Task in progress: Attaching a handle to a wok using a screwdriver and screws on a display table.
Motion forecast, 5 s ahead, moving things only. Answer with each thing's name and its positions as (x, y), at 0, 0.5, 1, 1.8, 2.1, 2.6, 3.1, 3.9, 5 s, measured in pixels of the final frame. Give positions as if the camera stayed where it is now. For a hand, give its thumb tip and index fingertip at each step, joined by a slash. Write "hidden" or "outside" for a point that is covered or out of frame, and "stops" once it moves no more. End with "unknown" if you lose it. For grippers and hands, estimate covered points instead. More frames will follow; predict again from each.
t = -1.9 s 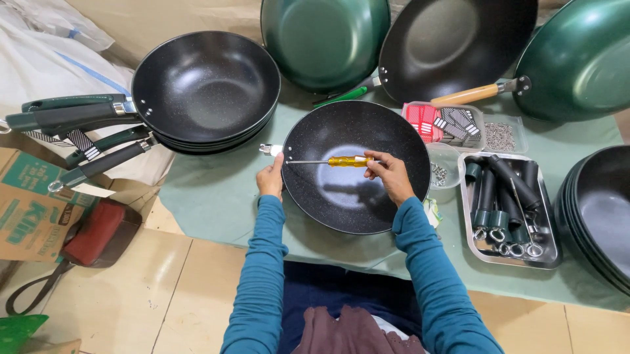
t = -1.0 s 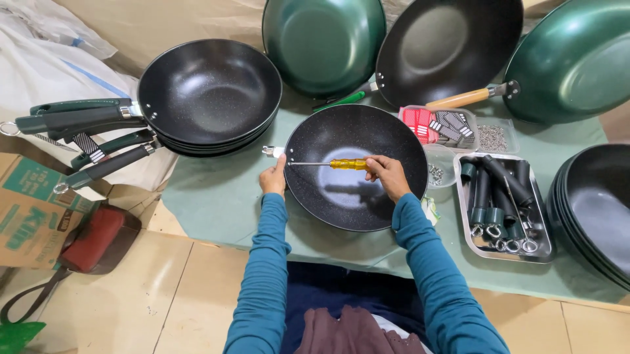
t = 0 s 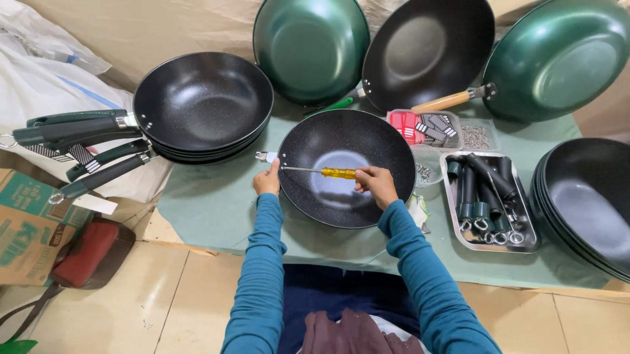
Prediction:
black speckled wok with metal bracket: (346, 168) (347, 171) (347, 171) (347, 171) (347, 171) (347, 171) (347, 171) (352, 185) (350, 191)
yellow-handled screwdriver: (329, 172) (327, 172) (335, 173) (462, 246) (453, 242) (447, 216) (448, 211) stops
left hand: (280, 159)/(276, 174) (277, 176)/(270, 171) (333, 166)/(312, 165) (464, 255)/(457, 227) (460, 262)/(453, 234) (453, 249)/(444, 229) (409, 214)/(415, 230) (352, 244)/(356, 242) (321, 237)/(312, 225)
right hand: (355, 171)/(358, 170) (355, 169)/(356, 172) (360, 172)/(361, 172) (470, 288)/(481, 284) (458, 280)/(467, 276) (443, 249)/(446, 239) (451, 231)/(449, 227) (425, 167)/(427, 161) (402, 238)/(417, 211)

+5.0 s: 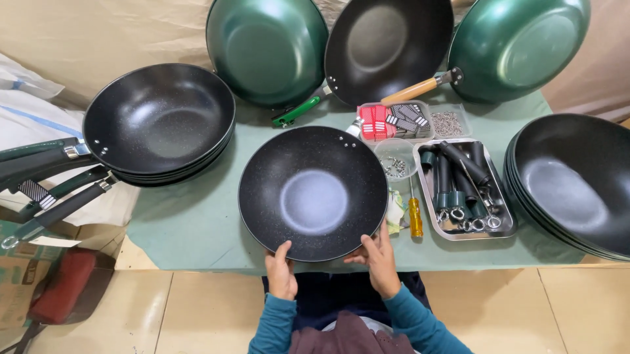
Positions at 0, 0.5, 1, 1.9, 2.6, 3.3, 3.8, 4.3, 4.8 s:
black speckled wok with metal bracket: (313, 194) (316, 193) (311, 189) (314, 180) (313, 181) (310, 182) (314, 181) (322, 183) (322, 183)
left hand: (287, 247)/(278, 235) (290, 248)/(285, 239) (271, 221)/(260, 224) (298, 234)/(293, 231) (376, 229)/(382, 227) (370, 213)/(378, 219) (381, 219)/(391, 224) (436, 236)/(442, 229) (450, 194)/(453, 188)
right hand: (364, 238)/(378, 209) (387, 206)/(392, 190) (378, 215)/(385, 202) (408, 223)/(418, 211) (394, 222)/(400, 207) (392, 219)/(396, 204) (397, 223)/(402, 204) (457, 213)/(459, 202) (488, 178)/(498, 161)

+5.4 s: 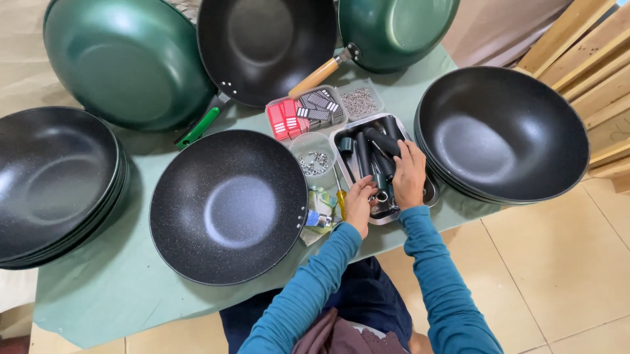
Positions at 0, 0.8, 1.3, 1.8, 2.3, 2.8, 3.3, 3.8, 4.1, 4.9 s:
black wok handle grip: (386, 144) (374, 213) (360, 234) (369, 233) (375, 233) (376, 232) (377, 232) (378, 235) (378, 234) (372, 234)
left hand: (368, 187)/(369, 176) (359, 221)/(348, 202) (354, 250)/(338, 231) (340, 251)/(336, 236) (329, 237)/(333, 237) (324, 226)/(331, 233) stops
right hand: (398, 155)/(400, 138) (399, 220)/(394, 201) (382, 235)/(373, 215) (395, 235)/(387, 218) (409, 239)/(406, 221) (409, 240)/(407, 222) (409, 240)/(409, 223) (407, 246)/(411, 229) (407, 245)/(414, 229) (402, 244)/(405, 229)

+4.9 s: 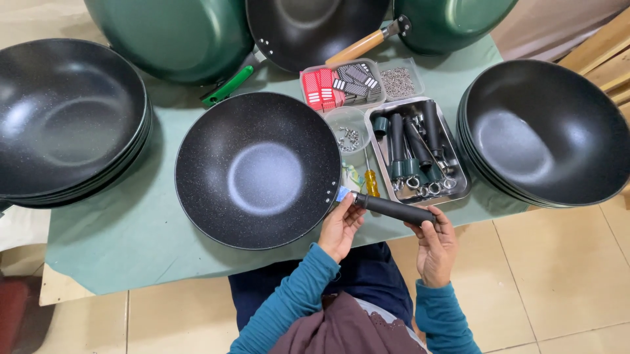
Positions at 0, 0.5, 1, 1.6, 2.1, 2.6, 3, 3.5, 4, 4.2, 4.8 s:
long eye bolt with green end cap: (411, 164) (411, 164) (411, 164) (411, 164) (411, 164) (411, 164) (410, 164) (427, 169) (435, 188) (431, 190) (409, 201)
left hand: (349, 194)/(354, 202) (350, 194)/(354, 202) (350, 193)/(355, 204) (364, 201)/(363, 210) (376, 220)/(373, 209) (408, 240)/(418, 240) (399, 170)/(402, 161) (395, 169)/(394, 160) (410, 168)/(410, 161) (400, 171)/(407, 167) (368, 180)/(378, 177)
right hand: (427, 223)/(432, 209) (415, 224)/(424, 209) (414, 222)/(423, 206) (414, 225)/(420, 207) (444, 208)/(437, 198) (441, 178)/(441, 169) (396, 181)/(415, 159) (431, 189)/(441, 170) (447, 211)/(455, 190) (442, 213)/(456, 190) (406, 219)/(424, 193)

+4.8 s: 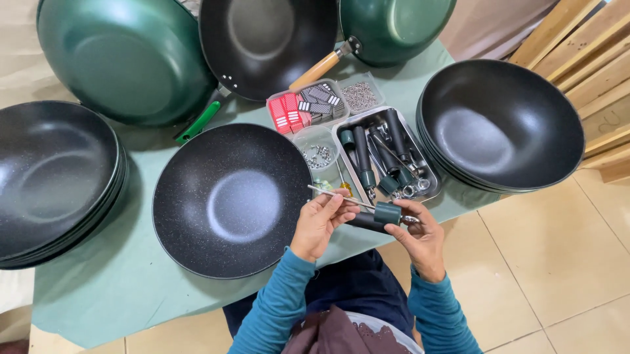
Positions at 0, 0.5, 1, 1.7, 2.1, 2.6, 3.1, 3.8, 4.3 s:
long eye bolt with green end cap: (378, 210) (368, 214) (371, 208) (398, 214) (407, 218) (483, 243) (466, 240) (430, 228) (408, 226)
left hand: (338, 196)/(347, 191) (328, 201)/(337, 196) (349, 196)/(357, 192) (400, 221)/(398, 201) (400, 232)/(400, 212) (351, 237)/(358, 231) (345, 218)/(344, 206) (342, 215)/(345, 214) (340, 214)/(344, 214)
right hand: (378, 227)/(392, 200) (378, 228)/(388, 205) (415, 225)/(411, 217) (419, 225)/(413, 221) (444, 223)/(437, 217) (529, 249)/(522, 244) (508, 245)/(501, 241) (467, 228)/(460, 225) (440, 226)/(434, 220)

